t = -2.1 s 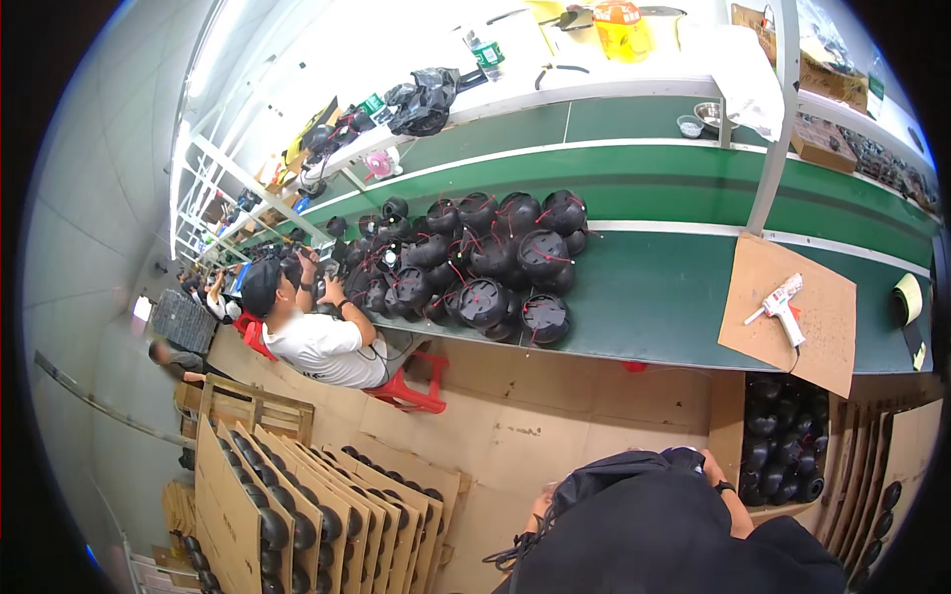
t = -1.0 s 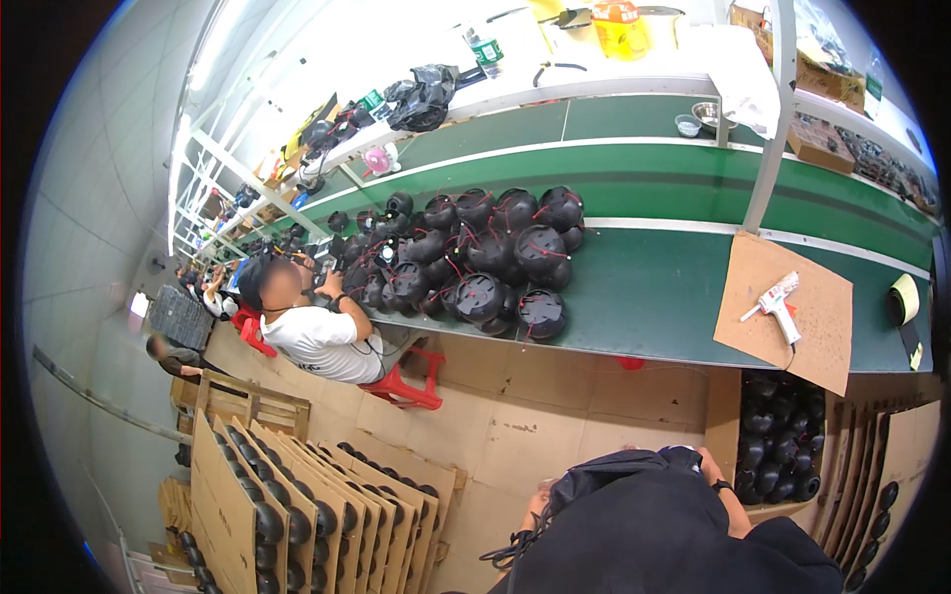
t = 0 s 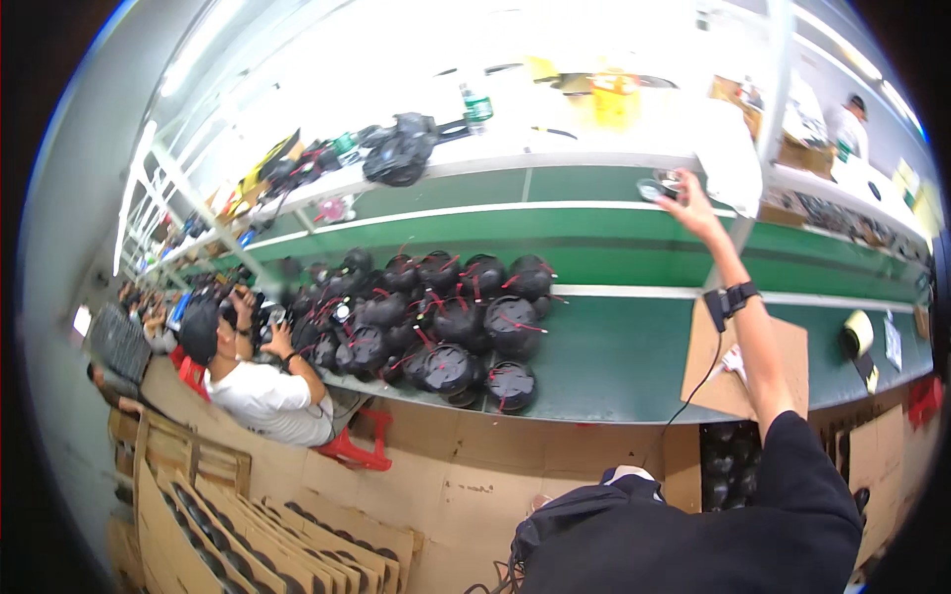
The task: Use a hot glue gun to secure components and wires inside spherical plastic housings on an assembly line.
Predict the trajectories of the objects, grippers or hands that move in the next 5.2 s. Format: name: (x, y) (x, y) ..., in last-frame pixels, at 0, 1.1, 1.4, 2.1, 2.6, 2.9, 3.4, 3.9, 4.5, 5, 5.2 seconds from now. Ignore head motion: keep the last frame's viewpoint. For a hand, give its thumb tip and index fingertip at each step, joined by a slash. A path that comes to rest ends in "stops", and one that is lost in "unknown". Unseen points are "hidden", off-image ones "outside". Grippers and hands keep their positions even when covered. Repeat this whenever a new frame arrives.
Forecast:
orange juice bottle: (615, 98) (662, 121) (655, 279) (732, 434) (643, 488) (564, 505) (538, 536) (532, 503) (521, 501) (474, 538) outside
white bottle cap: hidden hidden (677, 210) (789, 371) (650, 434) (525, 485) (496, 547) (483, 516) (464, 521) hidden hidden
left hand: (515, 538)/(514, 537) (528, 579)/(524, 581) (474, 584)/(479, 587) (571, 472)/(576, 468) (535, 489)/(538, 475) (513, 536)/(519, 495) (505, 559)/(498, 532) (495, 518)/(479, 506) (477, 523)/(466, 509) (444, 522)/(432, 520) (447, 521)/(437, 516)
right hand: (656, 200)/(675, 170) (658, 122)/(692, 98) (654, 307)/(670, 231) (735, 465)/(782, 396) (648, 521)/(667, 427) (572, 535)/(555, 465) (559, 565)/(505, 516) (545, 529)/(509, 489) (532, 535)/(486, 495) (487, 571)/(456, 521) outside

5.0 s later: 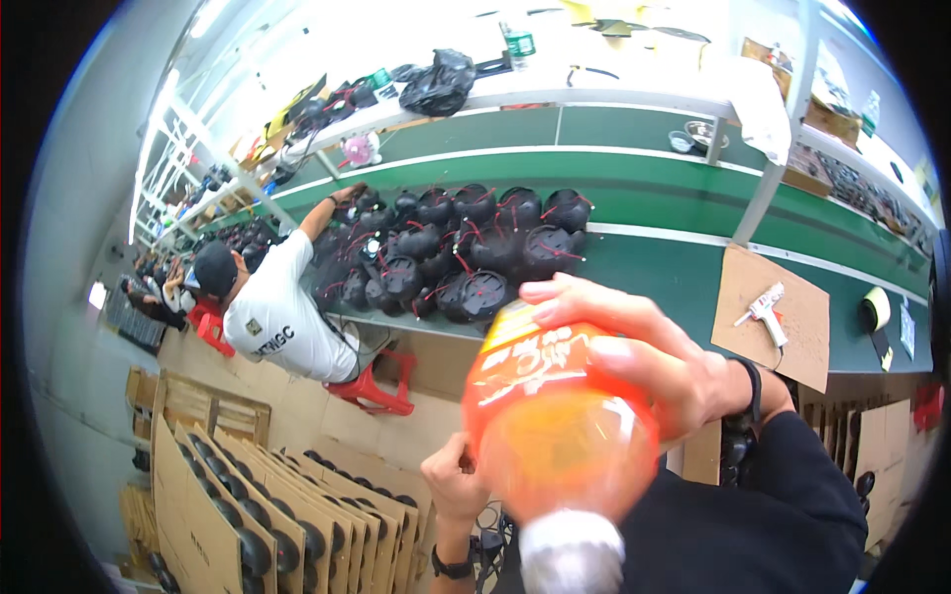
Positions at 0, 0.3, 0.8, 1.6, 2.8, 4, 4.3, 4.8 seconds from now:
orange juice bottle: (557, 416) (537, 436) hidden (519, 495) (556, 453) (625, 466) (583, 426) (630, 361)
white bottle cap: hidden hidden hidden (445, 455) (501, 463) (565, 451) (524, 431) (575, 337)
left hand: (484, 444)/(470, 445) (487, 444)/(476, 441) (510, 421)/(502, 422) (458, 455)/(443, 440) (542, 466)/(533, 449) (563, 454)/(565, 434) (544, 428)/(518, 442) (576, 392)/(557, 398)
right hand: (565, 462)/(571, 352) (457, 583)/outside unknown

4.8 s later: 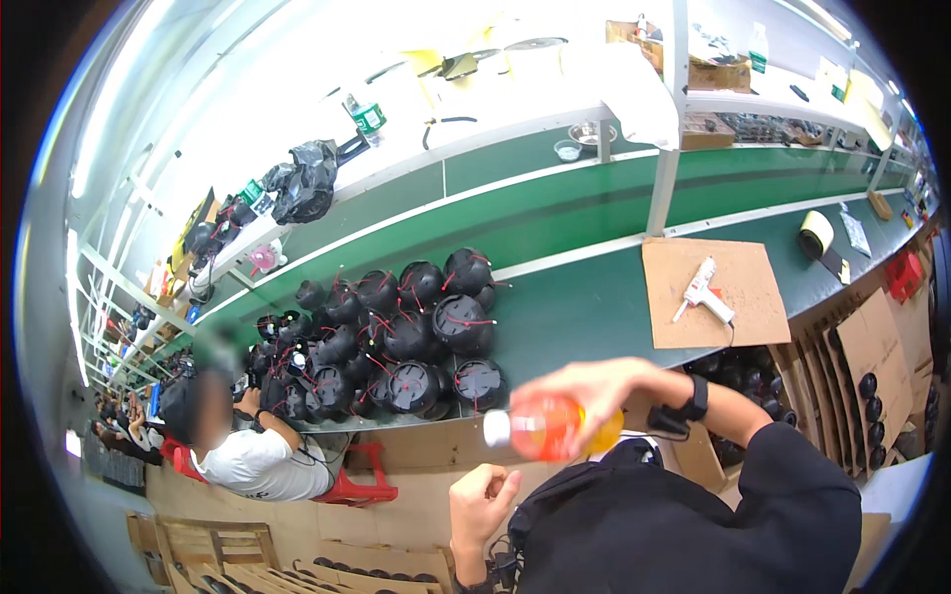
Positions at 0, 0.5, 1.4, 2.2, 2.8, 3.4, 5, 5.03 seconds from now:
orange juice bottle: (562, 426) (515, 69) stops
left hand: (517, 473)/(503, 481) (533, 415)/(526, 418) (543, 419)/(537, 368) (542, 420)/(541, 364) (545, 420)/(543, 363) unknown
right hand: (574, 453)/(518, 402) (497, 69)/(528, 36) (625, 363)/(638, 370) stops

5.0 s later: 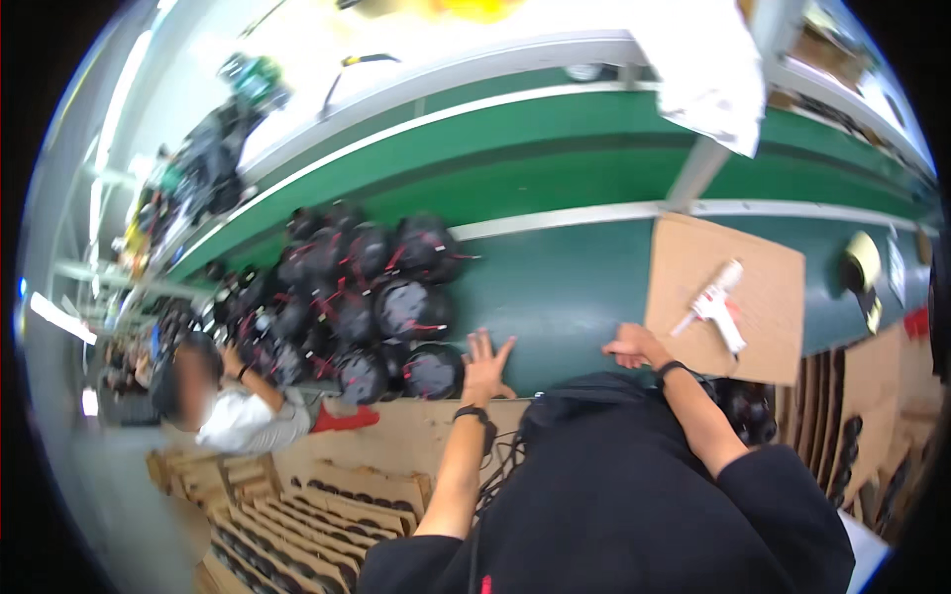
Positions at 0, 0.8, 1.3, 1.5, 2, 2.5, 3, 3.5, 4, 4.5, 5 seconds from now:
left hand: (506, 401)/(508, 338) (509, 396)/(514, 334) (495, 390)/(496, 334) (493, 388)/(495, 332) (495, 391)/(496, 332) (597, 331)/(603, 314) (603, 349)/(625, 328) (633, 341)/(610, 341) (577, 298)/(563, 310) (659, 336)/(660, 328) (628, 332)/(627, 327)
right hand: (602, 354)/(618, 361) (603, 352)/(619, 359) (603, 346)/(602, 352) (605, 344)/(604, 352) (606, 344)/(607, 353) (571, 326)/(569, 328) (550, 307)/(550, 307) (560, 383)/(565, 380) (648, 353)/(640, 345) (645, 309)/(652, 311) (601, 330)/(602, 332)

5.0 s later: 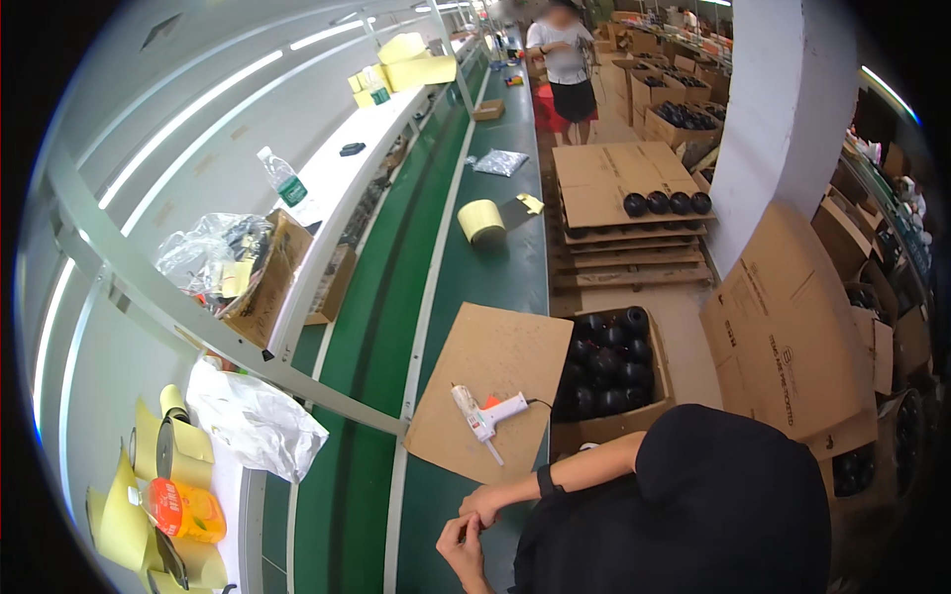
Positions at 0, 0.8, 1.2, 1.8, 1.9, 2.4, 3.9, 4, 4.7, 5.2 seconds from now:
white hot glue gun: (478, 420) (478, 420) (478, 420) (480, 418) (484, 413) (482, 414) (511, 386) (515, 387) (477, 479) (493, 527)
black spherical housing with red wires: hidden outside outside outside outside outside outside outside (432, 551) (429, 550)
left hand: (475, 517)/(471, 517) (452, 556)/(454, 556) (457, 517)/(449, 507) (500, 562)/(473, 569) (521, 569)/(480, 578) (543, 561)/(488, 577) (368, 577)/(354, 586) (367, 578)/(356, 584) (476, 542)/(466, 544) (455, 539)/(454, 538)
right hand: (484, 524)/(487, 523) (493, 366)/(447, 402) (454, 394)/(415, 435) (504, 420)/(486, 407) (509, 414)/(495, 396) (514, 409)/(492, 396) (525, 404)/(524, 397) (529, 403)/(526, 398) (498, 491)/(489, 489) (513, 519)/(495, 515)

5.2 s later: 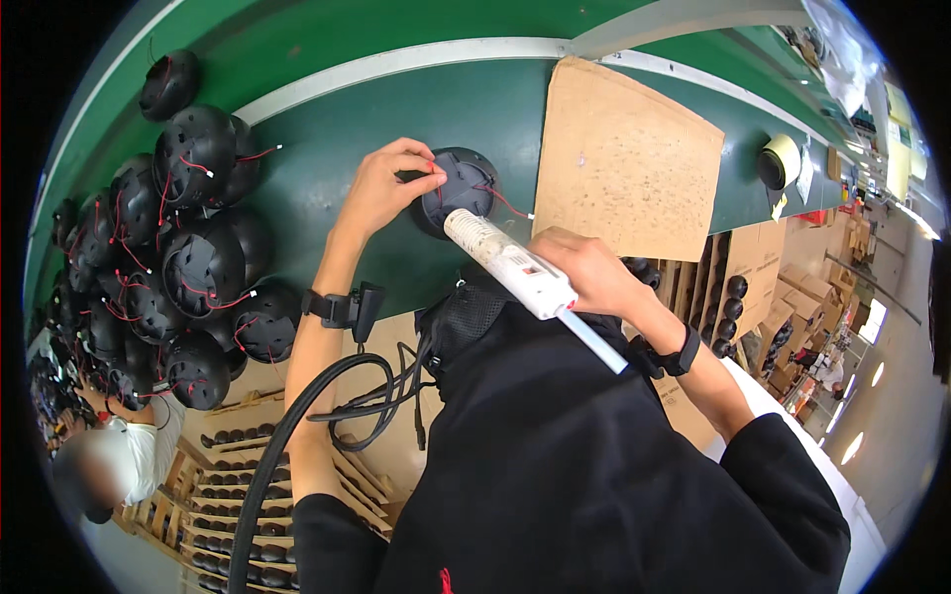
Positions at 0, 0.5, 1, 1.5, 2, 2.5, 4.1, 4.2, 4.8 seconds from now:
black spherical housing with red wires: (455, 190) (441, 185) (438, 185) (437, 187) (443, 184) (444, 185) (446, 213) stops
left hand: (438, 180)/(435, 175) (438, 181)/(437, 177) (428, 195)/(426, 191) (417, 223)/(417, 216) (414, 209)/(412, 203) (414, 202)/(414, 191) (464, 172)/(461, 175) (464, 172)/(460, 174) (418, 208)/(420, 210)

